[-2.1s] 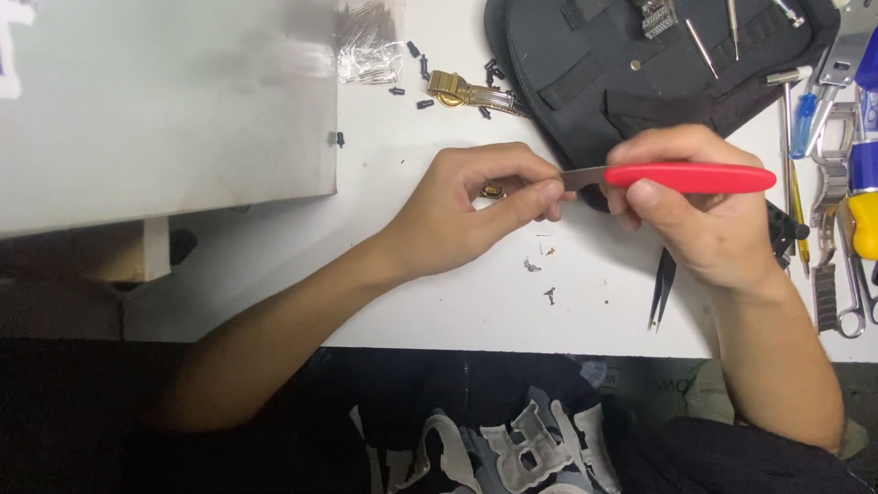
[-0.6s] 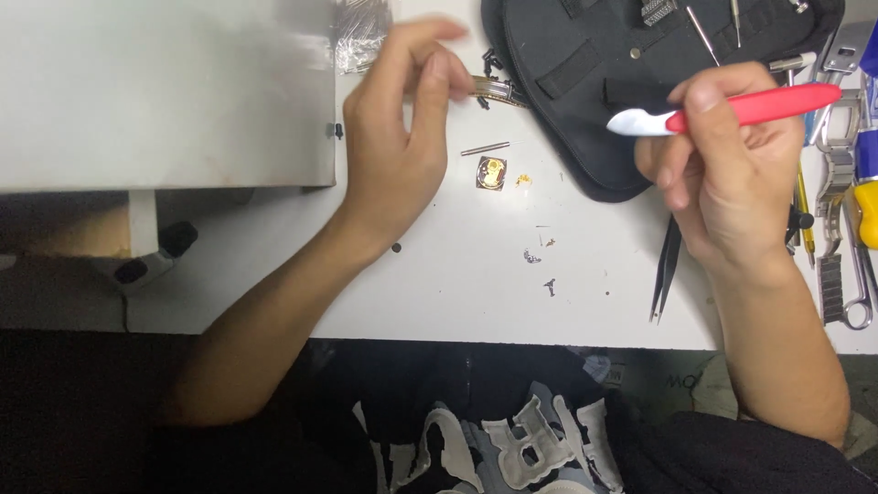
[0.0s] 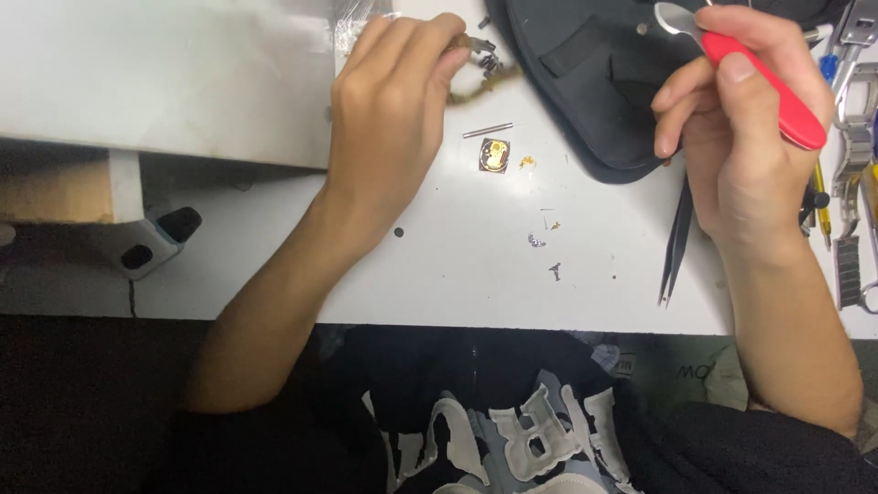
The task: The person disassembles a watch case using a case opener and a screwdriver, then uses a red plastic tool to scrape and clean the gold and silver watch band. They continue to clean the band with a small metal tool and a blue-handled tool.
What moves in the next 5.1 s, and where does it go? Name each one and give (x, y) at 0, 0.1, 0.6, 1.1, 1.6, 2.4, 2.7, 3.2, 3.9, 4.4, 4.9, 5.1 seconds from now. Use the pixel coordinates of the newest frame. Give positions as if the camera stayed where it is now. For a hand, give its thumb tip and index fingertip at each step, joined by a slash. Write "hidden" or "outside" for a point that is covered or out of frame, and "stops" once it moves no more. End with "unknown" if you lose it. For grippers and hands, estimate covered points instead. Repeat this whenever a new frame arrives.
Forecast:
red-handled case opener knife: (744, 74) (742, 82) (641, 234) (537, 310) (531, 298) stops
gold and silver wristwatch: (475, 69) (475, 108) (487, 237) (491, 235) (485, 245) stops
left hand: (453, 43)/(457, 47) (458, 74)/(457, 67) (476, 214)/(455, 221) (475, 234)/(469, 230) (485, 249)/(482, 230) (490, 244)/(480, 237) (487, 245)/(480, 238) stops
right hand: (729, 54)/(701, 29) (725, 60)/(700, 35) (650, 230)/(596, 202) (514, 313)/(516, 278) (517, 297)/(510, 266) stops

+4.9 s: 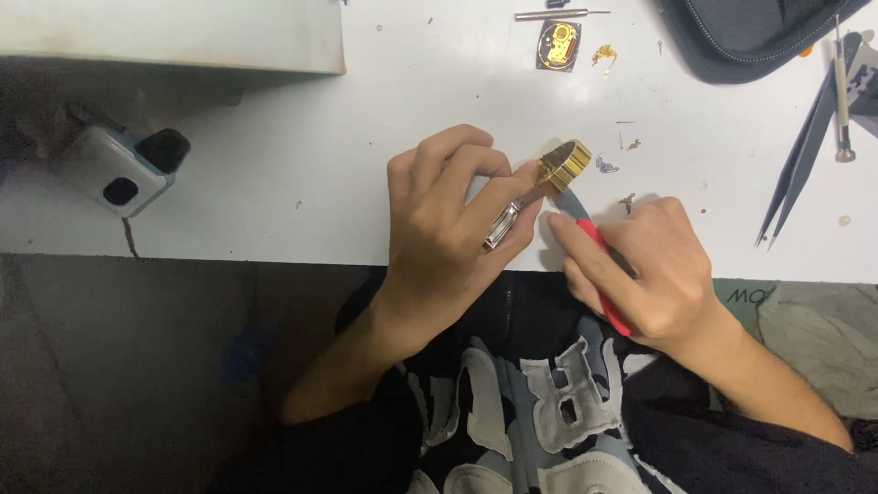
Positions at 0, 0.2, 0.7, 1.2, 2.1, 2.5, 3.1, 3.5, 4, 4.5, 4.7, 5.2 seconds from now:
red-handled case opener knife: (595, 255) (596, 256) (595, 268) (600, 272) (606, 271) (606, 255) (647, 145) (662, 130) stops
gold and silver wristwatch: (536, 191) (537, 191) (540, 190) (544, 183) (546, 190) (554, 195) (566, 198) (563, 201) (589, 194) (582, 164) (588, 165) (601, 180)
left hand: (532, 190)/(530, 181) (530, 190)/(530, 176) (527, 195)/(533, 173) (531, 193)/(517, 189) (543, 232)/(527, 212) (564, 250)/(543, 210) (580, 266)/(550, 210) (585, 278)/(550, 214) (577, 266)/(560, 196) (568, 273)/(574, 204) (566, 271)/(578, 213) (572, 248)/(568, 230)
right hand: (576, 250)/(562, 220) (578, 254)/(562, 217) (583, 274)/(559, 231) (577, 251)/(584, 236) (579, 241)/(584, 222) (583, 233)/(589, 214) (646, 163)/(651, 126) (552, 296)/(553, 213) (621, 222)/(637, 190) (600, 152)/(616, 102) (604, 157)/(617, 113) (646, 175)/(652, 146)

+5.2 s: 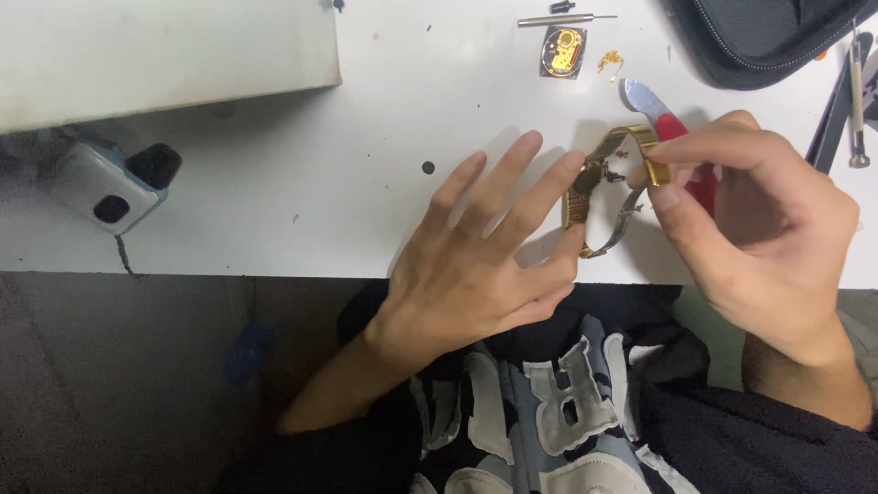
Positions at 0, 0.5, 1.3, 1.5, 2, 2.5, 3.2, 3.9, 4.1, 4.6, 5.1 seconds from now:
gold and silver wristwatch: (608, 188) (612, 187) (604, 182) (602, 177) (599, 181) (600, 181) (601, 178) (602, 194) (599, 198) (598, 206) (606, 209)
left hand: (577, 257)/(574, 240) (578, 273)/(577, 238) (572, 236)/(565, 233) (563, 218)/(563, 231) (575, 216)/(568, 239) (569, 219)/(573, 241) (571, 224)/(570, 240) (597, 229)/(628, 238) (604, 236)/(634, 229) (642, 228)/(643, 203) (629, 228)/(665, 229)
right hand: (655, 184)/(662, 153) (660, 178)/(667, 149) (672, 134)/(671, 113) (668, 135)/(666, 113) (654, 129)/(649, 106) (665, 119)/(657, 108) (660, 113)/(655, 97) (597, 134)/(582, 126) (595, 136)/(578, 128) (736, 108)/(715, 97) (802, 153)/(781, 138)

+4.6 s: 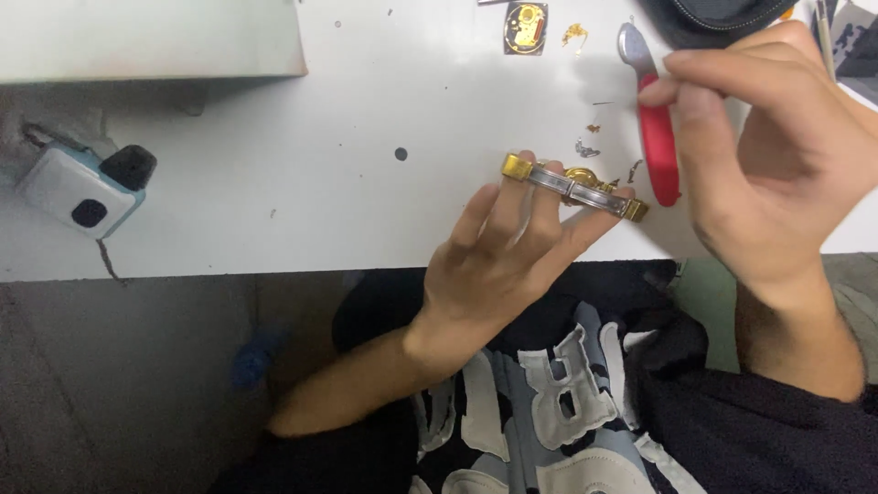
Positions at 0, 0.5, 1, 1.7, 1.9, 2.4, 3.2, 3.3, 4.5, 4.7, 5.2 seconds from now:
red-handled case opener knife: (654, 118) (654, 118) (654, 118) (671, 101) (686, 145) (646, 182) (635, 175) (635, 175) (625, 170) (624, 169) (617, 166)
gold and silver wristwatch: (575, 187) (583, 190) (567, 190) (550, 182) stops
left hand: (622, 208)/(615, 178) (610, 210)/(639, 203) (572, 205)/(629, 219) (581, 208)/(586, 185) (606, 213)/(565, 172) (599, 215)/(574, 174) (583, 206)/(596, 187) (587, 209)/(590, 185) (602, 213)/(551, 169) stops
right hand: (692, 71)/(671, 62) (765, 114)/(745, 102) (686, 188)/(712, 155) (650, 95)/(693, 84) (676, 143)/(679, 128) (626, 195)/(633, 168) (633, 189)/(626, 162) (631, 188)/(624, 159) (619, 181)/(623, 155) (621, 179)/(620, 153) (613, 176)/(610, 149)

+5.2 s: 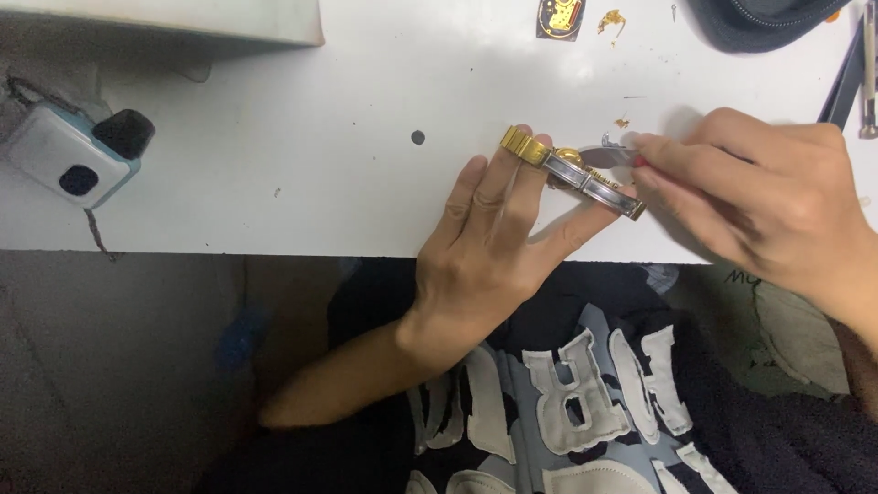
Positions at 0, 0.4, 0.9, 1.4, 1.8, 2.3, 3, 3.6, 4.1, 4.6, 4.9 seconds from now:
red-handled case opener knife: (648, 162) (642, 159) (635, 154) (634, 157) (631, 155) (705, 101) (722, 91) stops
black tweezers: (841, 91) (841, 91) (841, 91) (841, 91) (841, 91) (841, 91) (859, 96) outside (828, 128) stops
small silver screwdriver: (870, 73) (870, 73) (870, 73) (870, 73) (870, 73) (870, 73) (870, 73) (870, 73) outside (656, 189) (651, 183)
left hand: (622, 208)/(576, 158) (625, 205)/(568, 156) (622, 205)/(566, 159) (622, 204)/(564, 157) (621, 202)/(575, 157) (612, 215)/(576, 159) (572, 189)/(633, 190) (566, 192)/(636, 192) (563, 197)/(628, 193) (609, 207)/(600, 173) (608, 210)/(610, 175)
right hand: (640, 173)/(639, 144) (640, 172)/(639, 148) (640, 175)/(638, 152) (637, 178)/(638, 151) (639, 173)/(638, 149) (707, 95)/(720, 72) (817, 129)/(856, 128) (842, 154)/(870, 151) (859, 50)/outside (672, 185)/(670, 173) (665, 178)/(669, 172)

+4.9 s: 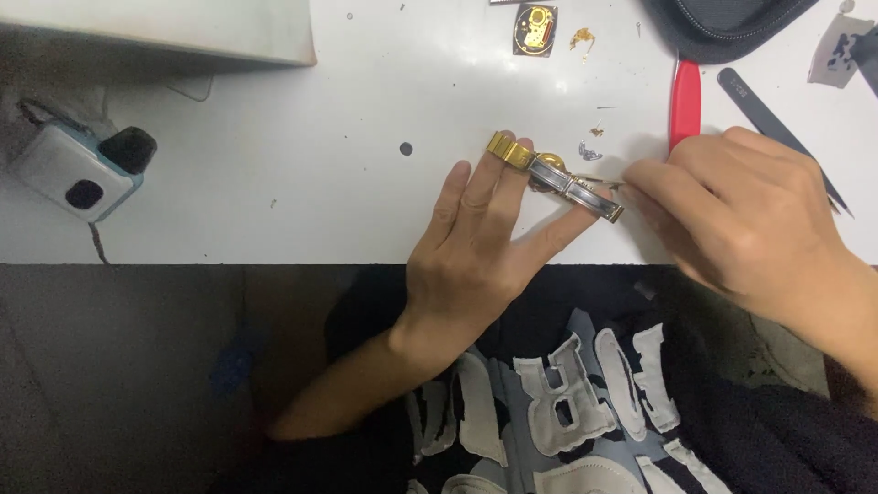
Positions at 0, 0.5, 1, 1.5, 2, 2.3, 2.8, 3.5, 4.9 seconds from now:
small silver screwdriver: (620, 184) (618, 187) (617, 183) (609, 183) (606, 178) (600, 176) (599, 177) (594, 177) (587, 183)
left hand: (588, 213)/(585, 179) (592, 211)/(566, 169) (593, 211)/(570, 167) (597, 209)/(556, 165) (584, 204)/(581, 176) (588, 212)/(570, 174) (590, 205)/(550, 165) (589, 205)/(553, 164) (570, 198)/(582, 183)
right hand: (637, 182)/(641, 176) (628, 194)/(632, 180) (628, 195)/(622, 177) (628, 180)/(617, 173) (630, 168)/(620, 167) (639, 152)/(635, 168) (629, 171)/(610, 169) (624, 174)/(605, 167) (613, 186)/(603, 179)

